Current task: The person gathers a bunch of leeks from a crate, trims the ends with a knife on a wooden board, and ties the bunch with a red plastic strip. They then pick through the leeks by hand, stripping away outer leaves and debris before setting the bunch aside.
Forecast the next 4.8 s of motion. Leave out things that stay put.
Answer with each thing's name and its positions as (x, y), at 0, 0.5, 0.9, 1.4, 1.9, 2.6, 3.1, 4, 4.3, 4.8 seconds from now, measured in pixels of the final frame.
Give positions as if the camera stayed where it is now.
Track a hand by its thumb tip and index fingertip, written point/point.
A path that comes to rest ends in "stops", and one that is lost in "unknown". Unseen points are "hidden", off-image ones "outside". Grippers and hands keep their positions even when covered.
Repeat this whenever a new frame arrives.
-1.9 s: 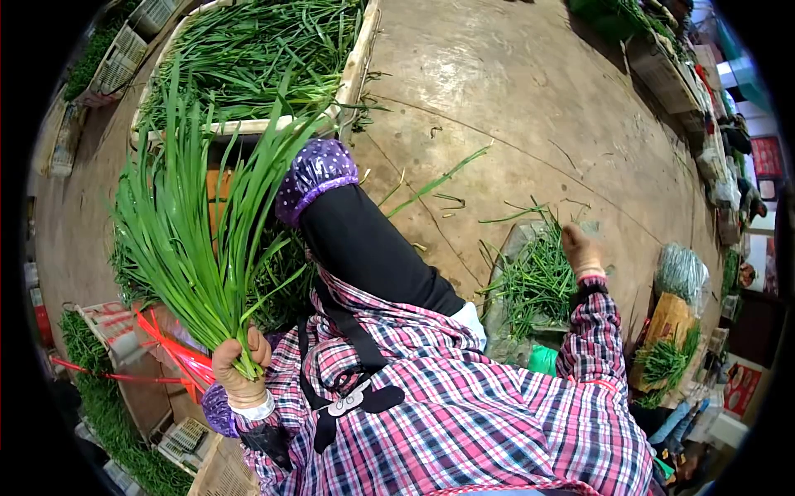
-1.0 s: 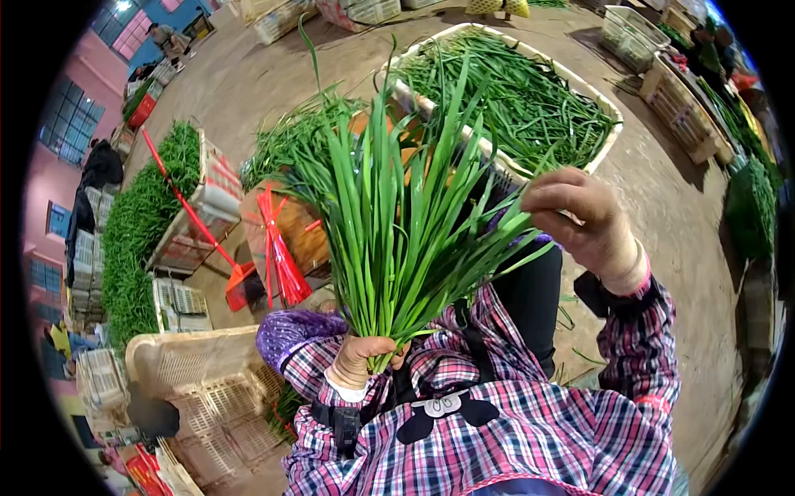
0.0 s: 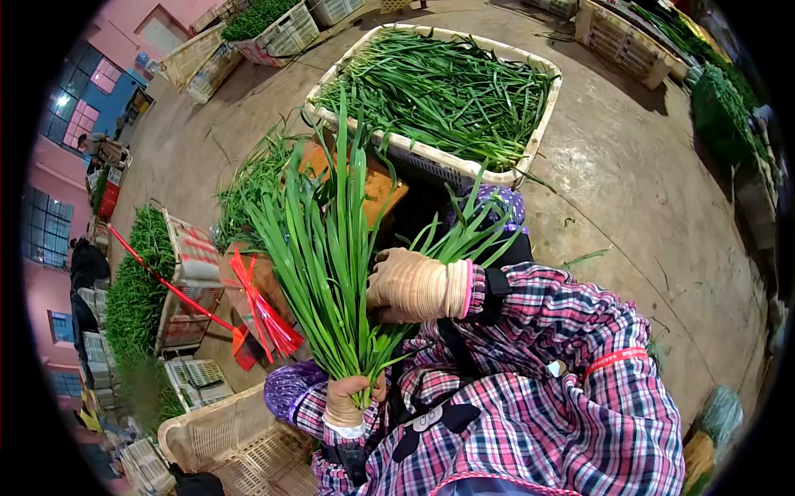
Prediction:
bunch of green leeks: (338, 273) (337, 276) (328, 281) (327, 281) (326, 286) (330, 287) (328, 284) (312, 281) (324, 282) (297, 278)
left hand: (363, 378)/(377, 373) (354, 372)/(372, 369) (334, 366)/(351, 366) (338, 364)/(349, 373) (348, 384)/(357, 364) (349, 381)/(361, 367) (353, 380)/(363, 365) (356, 377)/(368, 384) (365, 370)/(373, 376) (345, 365)/(359, 355)
right hand: (380, 312)/(374, 303) (399, 234)/(401, 228) (628, 254)/(628, 253) (562, 245)/(553, 228) (405, 251)/(401, 244) (410, 281)/(404, 269) (401, 278)/(408, 266) (384, 330)/(374, 322) (374, 336)/(368, 327) (346, 298)/(348, 292)

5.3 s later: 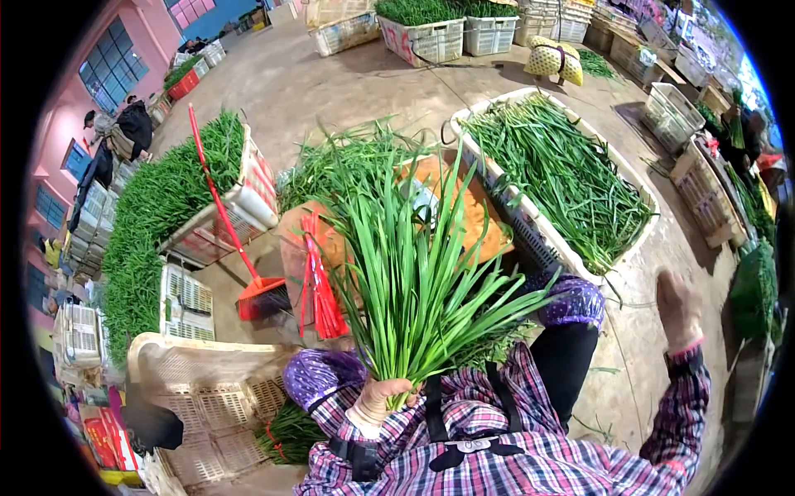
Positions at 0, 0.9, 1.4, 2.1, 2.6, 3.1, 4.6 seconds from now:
bunch of green leeks: (416, 291) (441, 297) (437, 298) (440, 299) (446, 301) stops
left hand: (405, 382)/(415, 370) (426, 392)/(429, 384) (422, 397)/(426, 392) (426, 397)/(429, 391) (432, 397)/(433, 393) stops
right hand: (662, 278)/(664, 284) (580, 285)/(573, 274) (530, 271)/(528, 263) (535, 301)/(530, 293) (534, 289)/(537, 280) (527, 281)/(534, 273) (505, 315)/(503, 302)

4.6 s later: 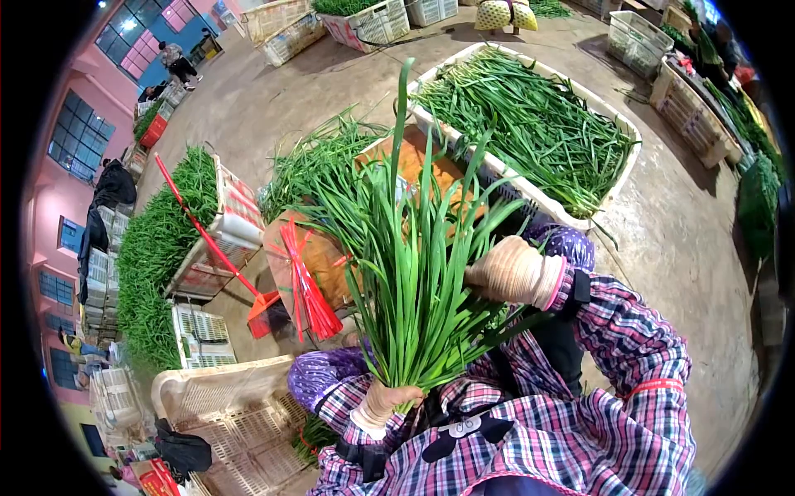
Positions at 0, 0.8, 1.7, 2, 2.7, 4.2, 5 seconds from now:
bunch of green leeks: (420, 285) (414, 283) (389, 252) (341, 229) (400, 249) (382, 298) (350, 249)
left hand: (418, 386)/(419, 382) (417, 387)/(420, 379) (385, 359)/(383, 348) (331, 325)/(326, 317) (294, 279)/(310, 241) (305, 319)/(315, 286) (256, 324)/(247, 285)
right hand: (476, 285)/(472, 271) (458, 339)/(462, 325) (577, 179)/(574, 170) (678, 236)/(678, 232) (620, 371)/(614, 368) (408, 310)/(382, 307) (628, 150)/(618, 140)

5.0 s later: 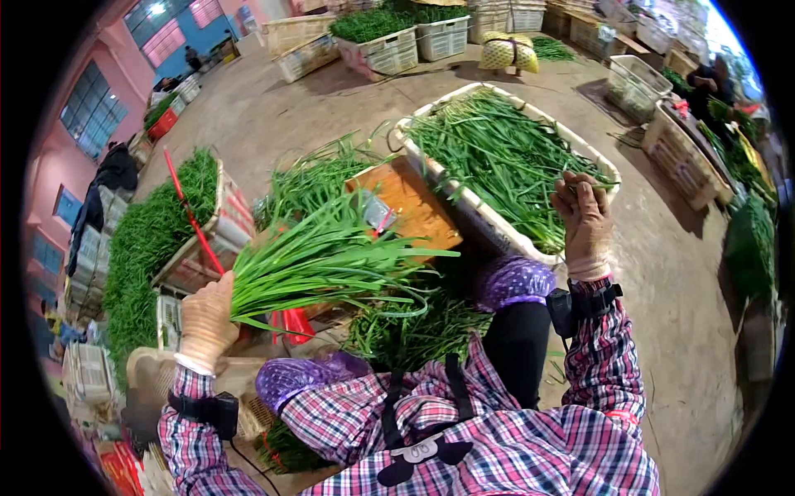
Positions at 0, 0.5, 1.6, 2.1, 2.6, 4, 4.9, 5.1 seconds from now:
bunch of green leeks: (323, 258) (301, 163) (393, 218) (424, 219) (415, 238) (318, 234) (329, 229) (327, 228)
left hand: (231, 312)/(228, 275) (256, 246)/(249, 222) (357, 275)/(343, 258) (369, 249)/(362, 233) (380, 300)/(367, 270) (335, 262)/(338, 261) (337, 256)/(333, 266) (334, 258)/(331, 268)
right hand: (587, 182)/(579, 174) (672, 328)/(674, 317) (376, 261)/(338, 260) (417, 225)/(362, 222) (420, 228)/(396, 227) (312, 225)/(332, 213) (363, 257)/(364, 244) (364, 258)/(364, 245)

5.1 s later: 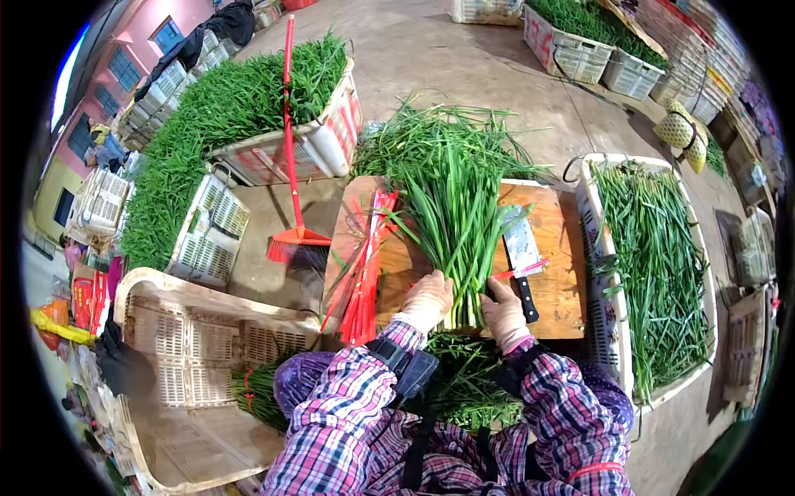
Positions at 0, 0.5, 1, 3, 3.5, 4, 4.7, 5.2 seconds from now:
left hand: (450, 275)/(437, 279) (448, 277)/(437, 277) (410, 287)/(396, 273) (410, 255)/(409, 263) (416, 259)/(413, 265) (396, 257)/(394, 264) (385, 242)/(370, 230) (420, 259)/(406, 228)
right hand: (482, 294)/(489, 277) (438, 266)/(435, 256) (434, 266)/(433, 260) (452, 380)/(449, 371) (519, 389)/(514, 372) (620, 428)/(621, 415) (633, 388)/(654, 370) (621, 389)/(640, 369)

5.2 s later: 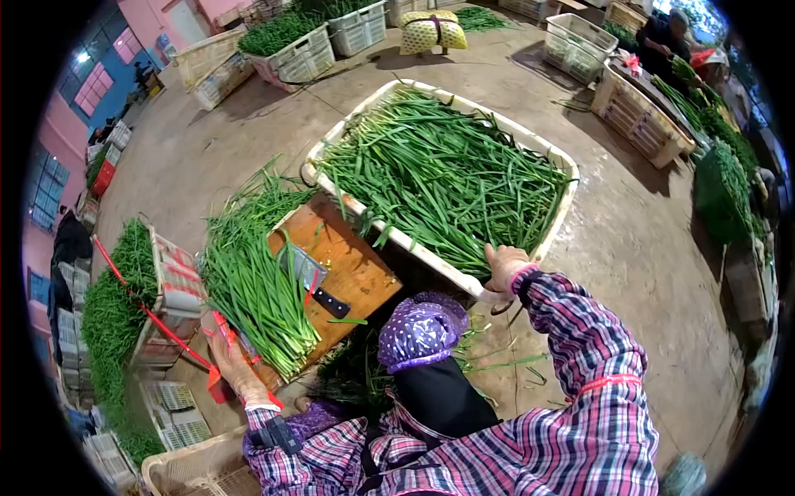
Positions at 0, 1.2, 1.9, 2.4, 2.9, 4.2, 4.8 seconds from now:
bunch of green leeks: hidden (458, 220) (442, 251) (466, 300) (473, 298) (530, 264) (253, 191)
left hand: (234, 341)/(218, 329) (344, 285)/(355, 273) (464, 259)/(483, 265) (467, 321)/(492, 316) (474, 325)/(497, 327) (540, 289)/(514, 235) (228, 190)/(218, 154)
right hand: (489, 284)/(496, 252) (510, 233)/(496, 213) (485, 311)/(492, 271) (508, 373)/(511, 312) (563, 338)/(548, 332) (535, 269)/(518, 256) (240, 214)/(244, 176)

